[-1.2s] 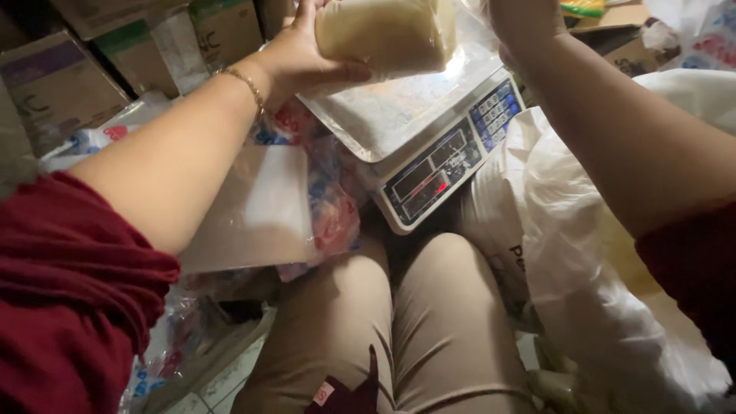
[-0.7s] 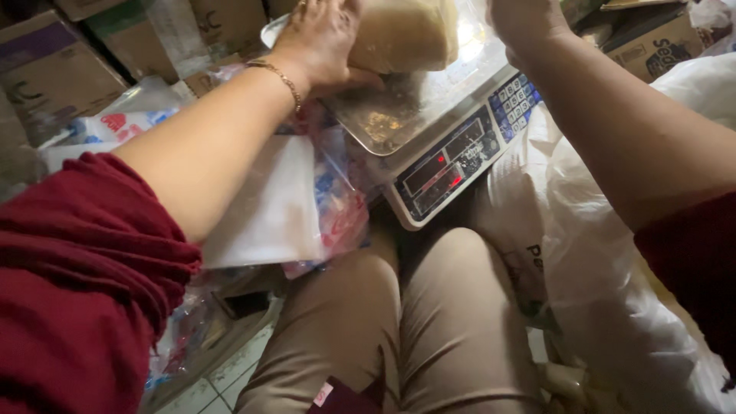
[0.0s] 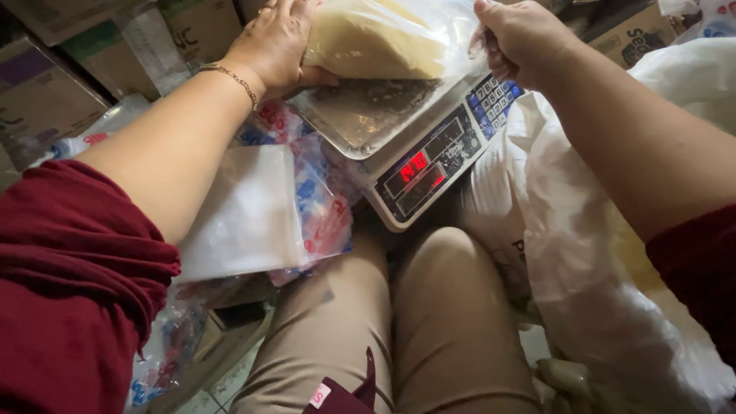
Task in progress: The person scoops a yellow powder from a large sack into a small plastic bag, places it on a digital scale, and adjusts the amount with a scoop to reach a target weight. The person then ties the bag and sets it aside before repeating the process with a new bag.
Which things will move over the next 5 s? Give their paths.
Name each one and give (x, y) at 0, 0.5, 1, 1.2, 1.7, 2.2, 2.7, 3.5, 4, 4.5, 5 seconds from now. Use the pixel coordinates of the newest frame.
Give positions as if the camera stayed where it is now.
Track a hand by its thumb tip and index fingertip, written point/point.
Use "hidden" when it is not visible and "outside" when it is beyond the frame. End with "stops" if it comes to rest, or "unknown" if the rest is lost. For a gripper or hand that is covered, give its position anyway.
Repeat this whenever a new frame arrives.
clear plastic bag of yellow powder: (385, 40) (402, 41) stops
blue plastic scoop: hidden hidden hidden hidden hidden hidden (623, 166) (630, 201) (698, 213) outside (711, 47)
left hand: (334, 84)/outside (367, 93)/outside (425, 226)/(440, 160) (420, 276)/(446, 219) (417, 316)/(452, 267) (412, 331)/(440, 280) (425, 309)/(449, 252) (441, 302)/(466, 244) (448, 302)/(485, 249) (458, 287)/(487, 261) (613, 307)/(639, 201)
right hand: outside/(480, 43) (496, 67)/(500, 64) (719, 111)/(707, 104) (729, 190)/(719, 182) (680, 245)/(662, 229) (559, 188)/(552, 195) (624, 197)/(615, 204) (642, 214)/(620, 215) outside/(702, 251) outside outside/(722, 94)

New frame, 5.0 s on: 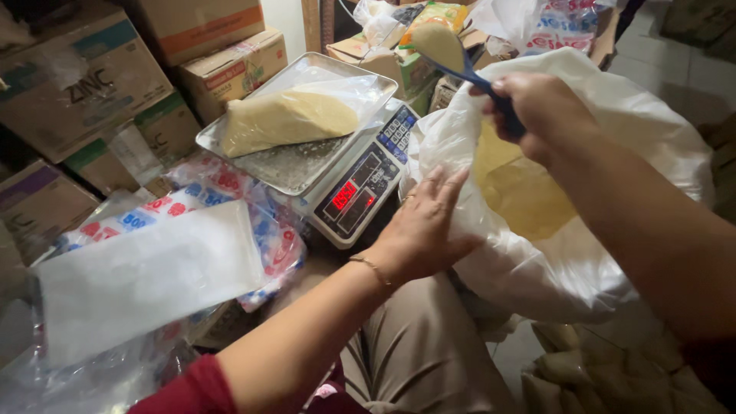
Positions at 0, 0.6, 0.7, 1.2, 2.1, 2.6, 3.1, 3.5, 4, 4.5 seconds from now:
blue plastic scoop: (460, 69) (419, 83) (418, 94) (371, 106) (385, 101) (406, 105) (526, 89) (535, 155) (541, 139) (547, 154)
left hand: (475, 244)/(460, 167) (517, 237)/(497, 213) (516, 237)/(495, 216) (500, 238)/(493, 210) (351, 219)/(356, 189) (279, 206)/(275, 173) (285, 224)/(282, 192) (295, 225)/(295, 192) stops
right hand: (499, 82)/(481, 92) (444, 98)/(437, 104) (440, 113)/(432, 119) (399, 114)/(395, 120) (407, 117)/(404, 121) (438, 130)/(426, 130) (547, 137)/(541, 117) (571, 164)/(572, 157) (554, 140)/(562, 138) (585, 171)/(581, 170)

